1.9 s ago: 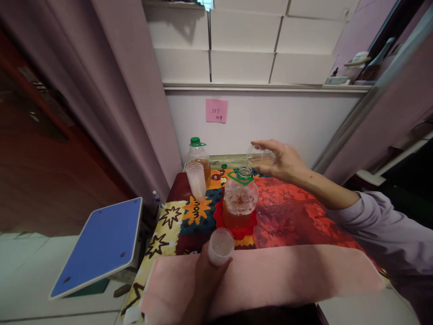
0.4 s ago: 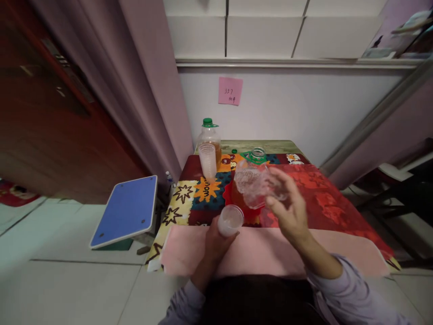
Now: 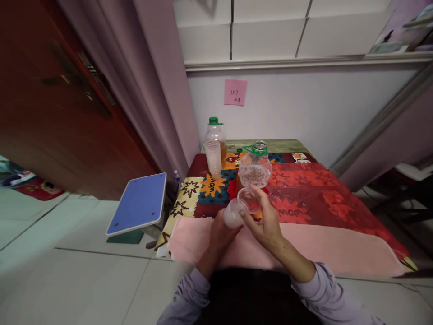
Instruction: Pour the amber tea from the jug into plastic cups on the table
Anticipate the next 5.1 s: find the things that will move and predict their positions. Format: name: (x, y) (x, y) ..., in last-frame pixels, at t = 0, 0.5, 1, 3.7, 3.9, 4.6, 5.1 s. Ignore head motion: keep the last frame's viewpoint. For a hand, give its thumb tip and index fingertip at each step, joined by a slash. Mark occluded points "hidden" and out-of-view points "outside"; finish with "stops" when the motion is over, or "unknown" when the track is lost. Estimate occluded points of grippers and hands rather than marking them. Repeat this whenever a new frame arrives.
open plastic tea jug with green handle: (255, 173) (255, 173) (255, 173) (206, 199) (203, 196) (202, 198) (206, 197)
short stack of plastic cups: (233, 215) (219, 195) (209, 174) hidden hidden hidden hidden
left hand: (240, 224)/(231, 212) (229, 207)/(217, 201) (219, 186)/(211, 184) (219, 217)/(199, 195) (215, 213)/(197, 192) (220, 218)/(198, 204) (220, 217)/(201, 203)
right hand: (242, 211)/(250, 186) (261, 224)/(267, 199) (275, 227)/(271, 226) (208, 221)/(222, 191) (206, 223)/(220, 191) (265, 194)/(267, 189) (269, 198)/(267, 192)

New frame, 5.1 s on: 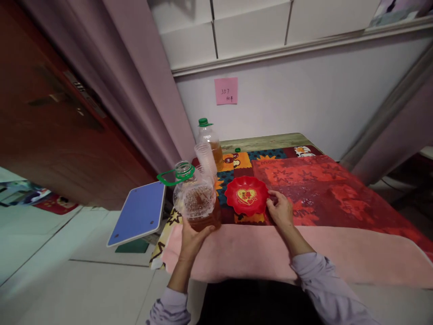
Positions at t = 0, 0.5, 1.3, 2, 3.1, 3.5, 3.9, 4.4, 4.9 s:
clear plastic cup: hidden hidden hidden (199, 144) (248, 192) (248, 192) (249, 192) (245, 192) (248, 192)
left hand: (214, 224)/(194, 209) (213, 225)/(192, 209) (211, 226)/(193, 209) (212, 225)/(193, 208) (203, 228)/(176, 213) (222, 250)/(213, 236) (260, 205)/(240, 181) (250, 193)/(236, 175) (256, 199)/(245, 182)
right hand: (268, 199)/(267, 193) (262, 183)/(265, 174) unknown

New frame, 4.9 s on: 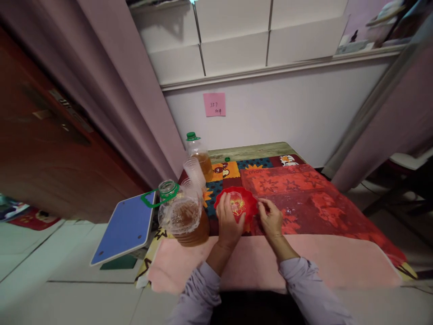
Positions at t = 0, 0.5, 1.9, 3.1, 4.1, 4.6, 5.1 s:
left hand: (242, 212)/(231, 195) (226, 181)/(238, 207) (218, 167)/(233, 195) (218, 268)/(217, 283) (206, 264)/(202, 274) (207, 228)/(171, 226) (189, 238)/(171, 222)
right hand: (260, 203)/(258, 201) (263, 177)/(249, 205) (249, 164)/(242, 193) (243, 251)/(250, 264) stops

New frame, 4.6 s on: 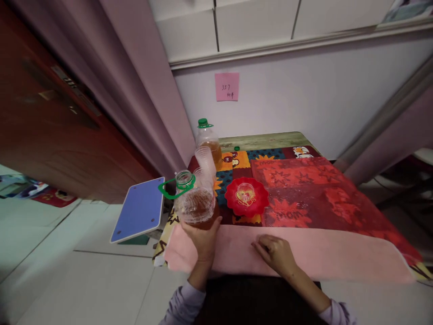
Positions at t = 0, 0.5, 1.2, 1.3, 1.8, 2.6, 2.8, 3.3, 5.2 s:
open plastic tea jug with green handle: (197, 206) (194, 208) (199, 230) (200, 228) (211, 225) (208, 226) (205, 227) (202, 222) (207, 219)
left hand: (220, 216)/(184, 212) (204, 225)/(185, 209) (200, 250)/(190, 216) (199, 249)/(191, 215) (202, 245)/(189, 213) (175, 233)/(176, 225) (168, 231)/(174, 222) (155, 229)/(173, 220) (172, 227)/(175, 219)
right hand: (255, 241)/(261, 251) (256, 241)/(262, 252) (215, 246)/(210, 201) (219, 238)/(211, 199) (235, 219)/(226, 191) (236, 219)/(225, 191) (234, 221)/(224, 192) (228, 215)/(222, 190) (234, 198)/(225, 193)

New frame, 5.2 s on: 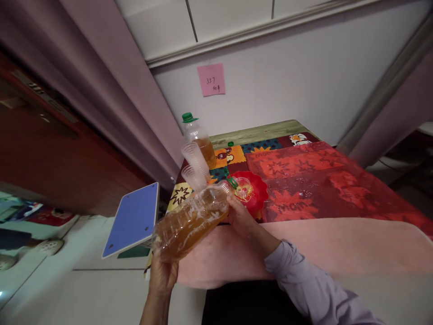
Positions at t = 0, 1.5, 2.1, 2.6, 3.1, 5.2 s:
left hand: (160, 235)/(165, 225) (167, 233)/(168, 224) (167, 233)/(168, 225) (168, 238)/(167, 228) stops

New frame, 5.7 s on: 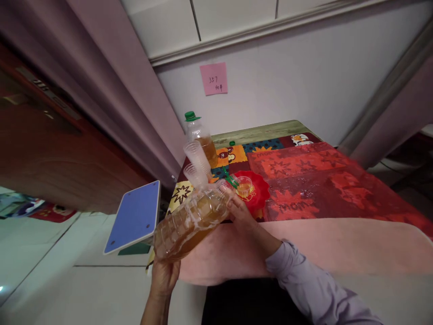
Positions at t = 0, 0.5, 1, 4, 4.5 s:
open plastic tea jug with green handle: (192, 222) (183, 229) (188, 226) (171, 231) (175, 227)
left hand: (168, 235)/(166, 223) (146, 245)/(164, 229) (157, 234)/(162, 226) (177, 247)/(156, 220) (179, 251)/(158, 220)
right hand: (225, 201)/(220, 188) (202, 220)/(200, 203) (207, 212)/(208, 196) (249, 147)/(248, 147) (197, 154)/(190, 150)

